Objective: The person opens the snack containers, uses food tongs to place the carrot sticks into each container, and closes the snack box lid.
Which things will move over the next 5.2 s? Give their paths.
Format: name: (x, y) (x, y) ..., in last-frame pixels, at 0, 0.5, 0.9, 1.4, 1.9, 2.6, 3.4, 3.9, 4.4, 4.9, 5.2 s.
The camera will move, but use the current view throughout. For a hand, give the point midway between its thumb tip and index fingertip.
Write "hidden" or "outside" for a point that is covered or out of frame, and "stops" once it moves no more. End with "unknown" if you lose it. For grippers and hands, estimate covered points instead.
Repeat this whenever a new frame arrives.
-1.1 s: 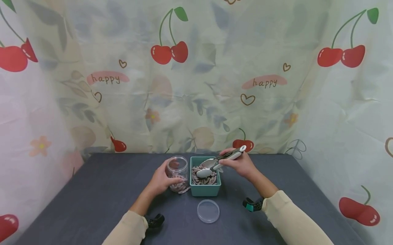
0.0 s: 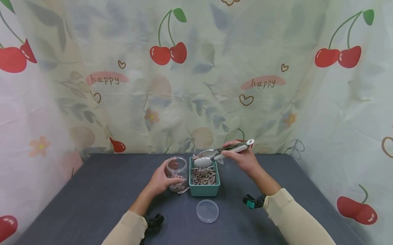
metal food tongs with white tips: (222, 153) (220, 148) (216, 146) (208, 147) (203, 151) (203, 151) (201, 150) (201, 151) (202, 149) (209, 146) (215, 146)
bunch of pinkish snack sticks: (197, 157) (192, 150) (186, 148) (179, 150) (174, 156) (174, 157) (173, 159) (173, 160) hidden hidden hidden
right hand: (221, 148) (220, 143) (215, 142) (209, 143) (205, 147) (204, 146) (201, 146) (201, 147) (203, 145) (211, 141) (216, 142)

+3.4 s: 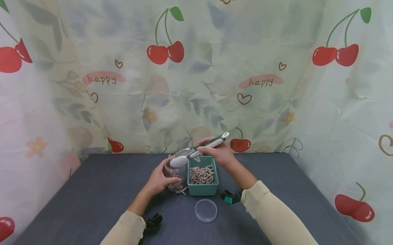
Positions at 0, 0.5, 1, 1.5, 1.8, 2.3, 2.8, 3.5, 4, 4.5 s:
metal food tongs with white tips: (199, 150) (199, 150) (200, 149) (207, 145) (213, 145) (221, 149) (223, 157) (221, 162) (219, 163) (218, 163)
right hand: (199, 146) (199, 146) (201, 145) (209, 140) (214, 141) (221, 145) (224, 153) (222, 158) stops

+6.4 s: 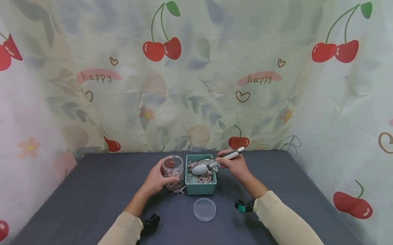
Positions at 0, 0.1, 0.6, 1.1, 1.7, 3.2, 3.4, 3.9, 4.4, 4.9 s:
metal food tongs with white tips: (217, 161) (218, 160) (222, 157) (224, 154) (224, 150) (204, 146) (202, 149) (200, 150) (199, 150) (204, 147)
bunch of pinkish snack sticks: (193, 165) (193, 165) (196, 161) (197, 156) (196, 152) (173, 151) (172, 155) (170, 158) hidden hidden
right hand: (217, 156) (218, 155) (223, 152) (225, 149) (224, 146) (205, 143) (203, 145) (201, 147) (201, 146) (206, 142)

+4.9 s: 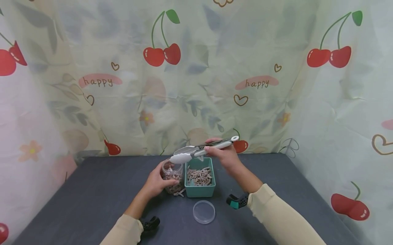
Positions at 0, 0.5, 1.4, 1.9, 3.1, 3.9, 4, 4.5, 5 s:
metal food tongs with white tips: (203, 149) (212, 148) (218, 157) (219, 161) (214, 164) stops
right hand: (205, 145) (213, 144) (219, 152) (216, 156) (213, 159) (215, 156) (215, 156) stops

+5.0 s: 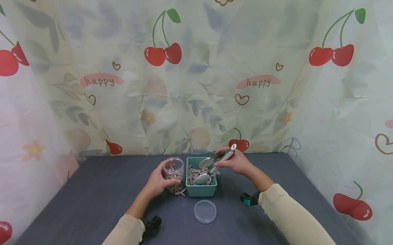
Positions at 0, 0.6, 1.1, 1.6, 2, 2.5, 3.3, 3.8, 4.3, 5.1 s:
metal food tongs with white tips: (216, 163) (214, 162) (215, 162) (216, 162) (217, 163) (220, 159) (221, 157) (220, 158) (220, 161) (218, 161)

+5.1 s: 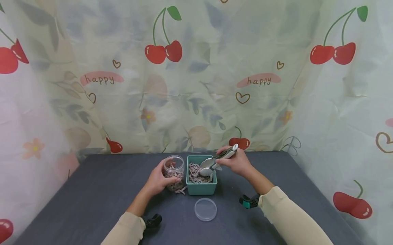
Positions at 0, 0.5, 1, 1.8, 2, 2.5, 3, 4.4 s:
metal food tongs with white tips: (218, 160) (218, 157) (217, 157) (217, 164) (216, 164) (214, 163) (215, 164) (221, 148)
bunch of pinkish snack sticks: hidden hidden hidden hidden hidden (194, 167) (194, 167) (195, 150)
right hand: (216, 156) (217, 153) (217, 153) (214, 159) (214, 160) (214, 159) (215, 159) (220, 145)

